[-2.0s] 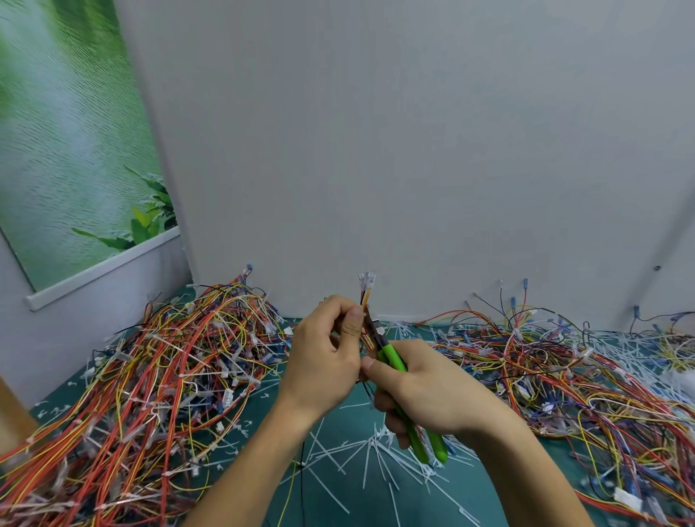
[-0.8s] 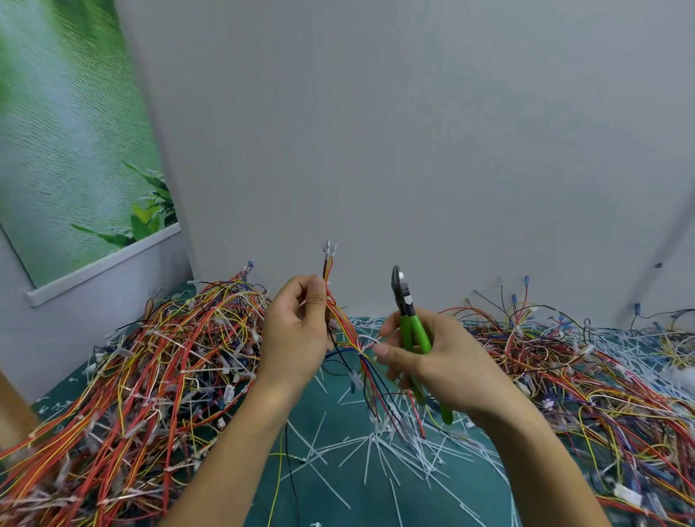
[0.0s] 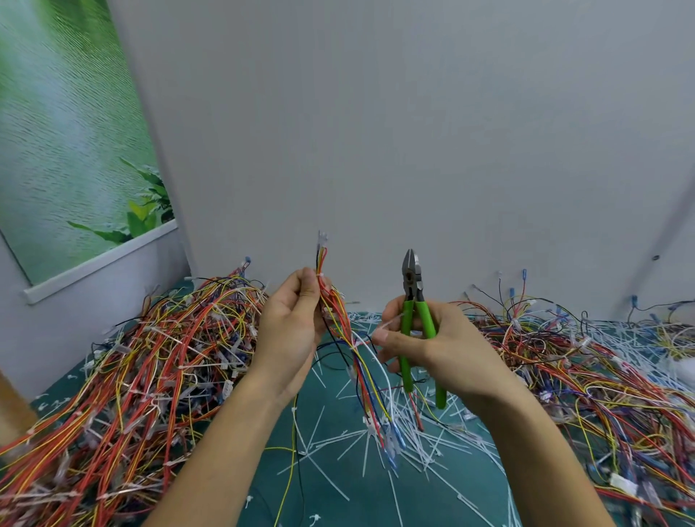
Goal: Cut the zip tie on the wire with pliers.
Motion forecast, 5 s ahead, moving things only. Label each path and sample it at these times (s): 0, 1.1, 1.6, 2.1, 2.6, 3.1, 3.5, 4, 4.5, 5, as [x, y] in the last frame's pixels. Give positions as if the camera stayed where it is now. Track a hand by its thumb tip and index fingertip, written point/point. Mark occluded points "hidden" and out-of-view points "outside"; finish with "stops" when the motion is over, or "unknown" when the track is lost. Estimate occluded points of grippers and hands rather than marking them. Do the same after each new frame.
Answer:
green-handled cutting pliers: [416, 315] [449, 297] [451, 303] [453, 303] [494, 295] [477, 311] [413, 330] [411, 329] [412, 321] [403, 329]
multicolored wire harness: [337, 315] [367, 305] [367, 307] [364, 311] [356, 292] [336, 290] [319, 284] [329, 285] [350, 274] [352, 275]
left hand: [313, 271]/[327, 285] [383, 316]/[385, 347] [405, 330]/[408, 337] [403, 333]/[399, 328] [382, 319]/[384, 312] [357, 302]/[357, 315] [345, 303]/[350, 288] [356, 308]/[360, 266] [364, 295]/[362, 290] [363, 293]/[360, 287]
right hand: [376, 336]/[381, 326] [407, 300]/[416, 294] [405, 311]/[416, 296] [409, 314]/[422, 287] [469, 272]/[444, 276] [445, 311]/[437, 299] [410, 341]/[389, 283] [398, 340]/[377, 296] [387, 335]/[374, 322] [379, 334]/[373, 335]

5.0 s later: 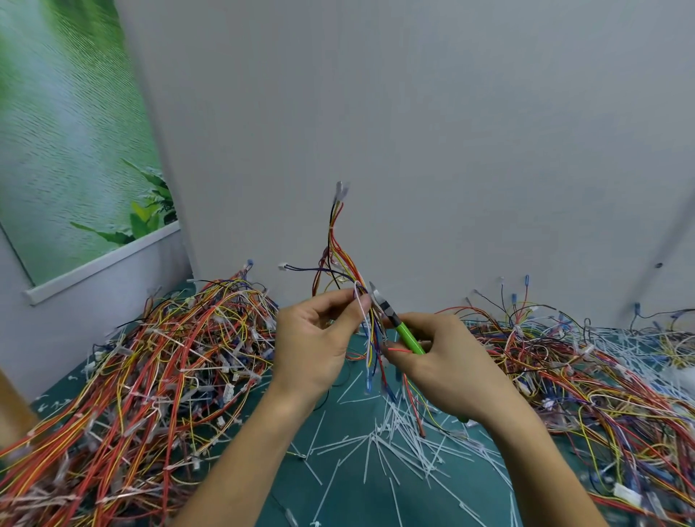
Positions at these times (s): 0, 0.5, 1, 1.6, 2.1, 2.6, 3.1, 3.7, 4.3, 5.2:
green-handled cutting pliers: [406, 335] [401, 340] [403, 345] [402, 345] [401, 345] [403, 345] [404, 345] [467, 315] [447, 308] [480, 311]
multicolored wire harness: [355, 280] [355, 277] [364, 280] [363, 278] [365, 278] [370, 280] [366, 278] [308, 283] [391, 274] [415, 291]
left hand: [366, 299]/[363, 292] [361, 295]/[365, 289] [371, 305]/[377, 298] [365, 301]/[369, 295] [366, 303]/[372, 295] [372, 305]/[377, 299] [370, 302]/[372, 298] [309, 277]/[318, 283] [348, 300]/[362, 298] [379, 339]/[381, 340]
right hand: [381, 340]/[376, 341] [368, 337]/[383, 361] [362, 340]/[381, 360] [361, 343]/[379, 361] [359, 341]/[375, 361] [361, 344]/[377, 359] [362, 342]/[385, 360] [417, 316]/[414, 307] [413, 317]/[411, 311] [435, 308]/[451, 301]

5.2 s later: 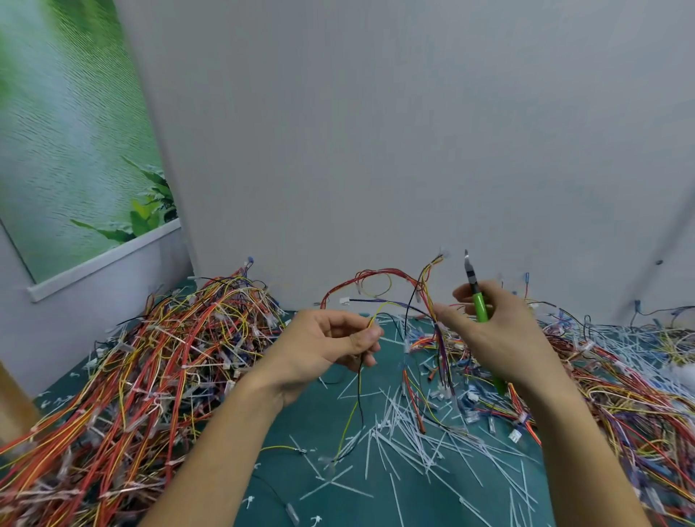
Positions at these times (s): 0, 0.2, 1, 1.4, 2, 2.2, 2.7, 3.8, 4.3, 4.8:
green-handled cutting pliers: [480, 308] [481, 297] [443, 333] [452, 330] [472, 305] [494, 311] [440, 329] [398, 333] [393, 333] [391, 334]
multicolored wire harness: [415, 288] [417, 285] [411, 404] [420, 426] [403, 382] [376, 367] [354, 354] [360, 373] stops
left hand: [379, 335]/[381, 336] [375, 325]/[379, 325] [416, 347]/[415, 350] [429, 344]/[435, 355] [397, 318]/[392, 320] [347, 291]/[350, 289] [326, 278]/[343, 272] [345, 282]/[350, 292] [353, 288]/[353, 299] [353, 288]/[351, 298]
right hand: [435, 304]/[451, 297] [446, 294]/[460, 287] [408, 340]/[403, 338] [422, 342]/[419, 339] [436, 302]/[444, 303] [489, 268]/[498, 288] [428, 337]/[388, 321] [392, 353]/[370, 352] [379, 356]/[365, 354] [377, 356]/[374, 358]

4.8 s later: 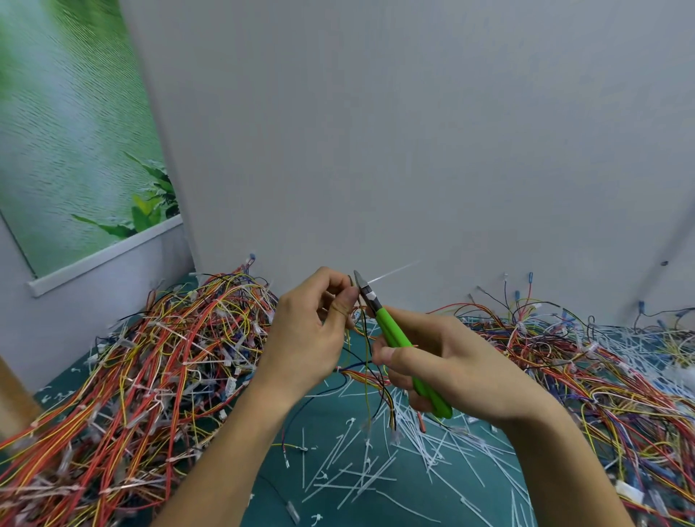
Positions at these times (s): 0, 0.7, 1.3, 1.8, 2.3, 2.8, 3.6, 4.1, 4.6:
green-handled cutting pliers: [394, 332] [377, 329] [388, 334] [391, 334] [390, 333] [387, 333] [386, 336] [381, 340] [385, 337]
left hand: [357, 286]/[354, 296] [344, 283]/[347, 283] [349, 286]/[352, 288] [352, 283]/[353, 286] [349, 284]/[352, 286] [348, 284]/[351, 288] [353, 282]/[354, 287] [348, 281]/[349, 285] [356, 284]/[357, 291]
right hand: [381, 355]/[377, 356] [360, 349]/[349, 342] [370, 354]/[372, 354] [376, 349]/[368, 359] [372, 349]/[369, 354] [369, 351]/[360, 346] [371, 350]/[358, 348] [364, 354]/[344, 334] [365, 350]/[352, 330]

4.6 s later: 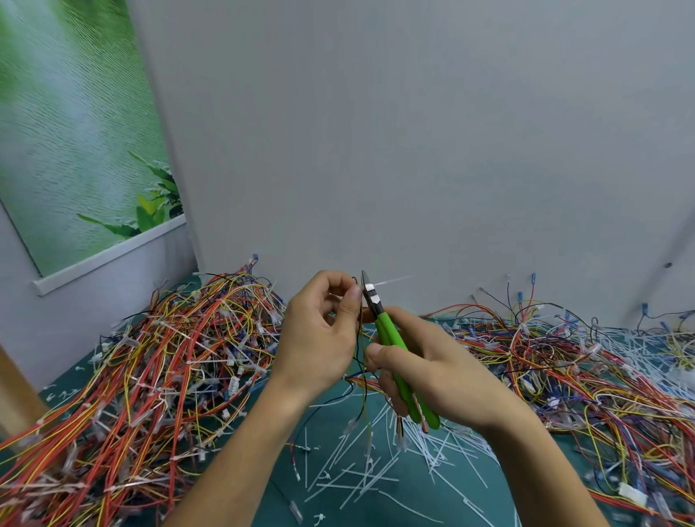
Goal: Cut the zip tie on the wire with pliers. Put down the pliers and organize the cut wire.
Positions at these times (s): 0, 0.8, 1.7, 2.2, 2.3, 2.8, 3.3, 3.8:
green-handled cutting pliers: [392, 337] [395, 340] [380, 341] [450, 316] [453, 324] [457, 397] [453, 425] [453, 425]
multicolored wire harness: [364, 380] [364, 382] [353, 377] [370, 368] [370, 372] [366, 369] [372, 372] [376, 323]
left hand: [360, 285]/[361, 291] [359, 290]/[360, 298] [348, 284]/[349, 291] [355, 285]/[356, 291] [356, 284]/[358, 293] [321, 274]/[337, 280] [313, 272]/[333, 284] [269, 248]/[280, 267]
right hand: [370, 350]/[357, 330] [375, 355]/[364, 341] [368, 353]/[345, 332] [426, 298]/[426, 294] [425, 320]/[436, 317] [449, 414]/[461, 400] [413, 436]/[419, 356] [421, 303]/[411, 291]

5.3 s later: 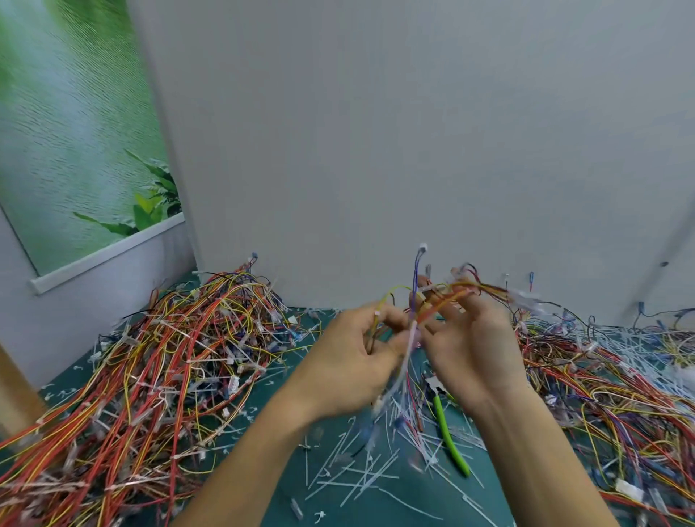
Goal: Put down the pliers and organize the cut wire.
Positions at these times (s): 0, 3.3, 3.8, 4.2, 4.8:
multicolored wire harness: [426, 311] [294, 209] [289, 204] [268, 219] [329, 195]
right hand: [437, 286]/[441, 283] [404, 304]/[394, 286] [412, 304]/[408, 254] [368, 373]/[368, 370] [465, 272]/[456, 262]

